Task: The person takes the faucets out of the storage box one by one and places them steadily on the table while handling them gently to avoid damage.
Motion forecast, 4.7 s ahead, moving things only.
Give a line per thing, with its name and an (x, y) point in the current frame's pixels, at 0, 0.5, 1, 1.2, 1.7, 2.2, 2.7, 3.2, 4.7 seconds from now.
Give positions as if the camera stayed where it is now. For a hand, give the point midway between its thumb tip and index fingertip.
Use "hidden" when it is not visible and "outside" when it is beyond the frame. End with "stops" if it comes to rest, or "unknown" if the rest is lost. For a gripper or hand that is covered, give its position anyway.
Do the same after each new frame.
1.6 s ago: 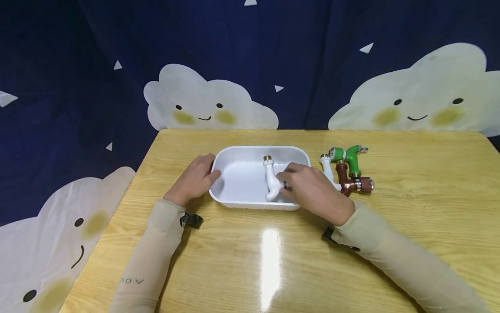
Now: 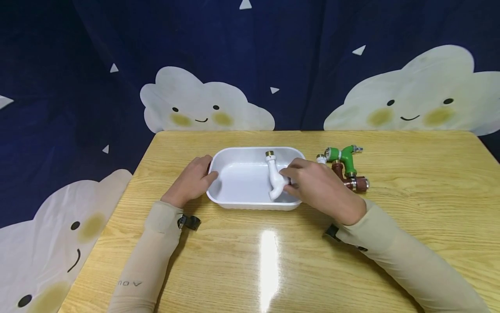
white faucet with silver handle: (277, 178) (279, 178) (283, 178) (285, 177) (288, 177) (286, 177) (297, 179) (303, 180) (335, 164)
right hand: (284, 182) (287, 180) (291, 178) (293, 179) (295, 178) (294, 178) (305, 180) (312, 181) (341, 167)

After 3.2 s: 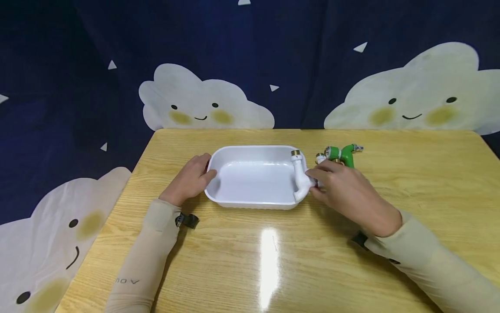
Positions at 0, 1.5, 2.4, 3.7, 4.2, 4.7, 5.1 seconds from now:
white faucet with silver handle: (302, 180) (335, 163) (348, 162) (359, 164) (364, 165) (370, 169) (374, 174)
right hand: (311, 181) (341, 167) (354, 165) (364, 169) (371, 167) (377, 172) (382, 177)

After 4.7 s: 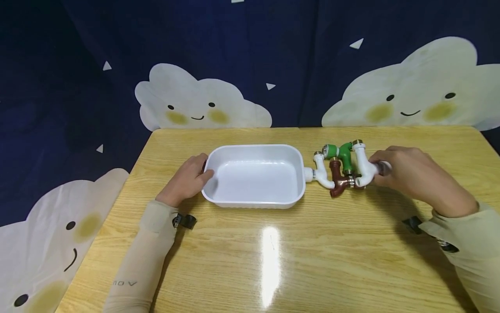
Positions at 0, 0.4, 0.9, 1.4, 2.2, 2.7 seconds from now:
white faucet with silver handle: (367, 167) (371, 173) (372, 176) (375, 179) (374, 184) hidden
right hand: (374, 170) (379, 175) (380, 180) (383, 183) (380, 190) unknown

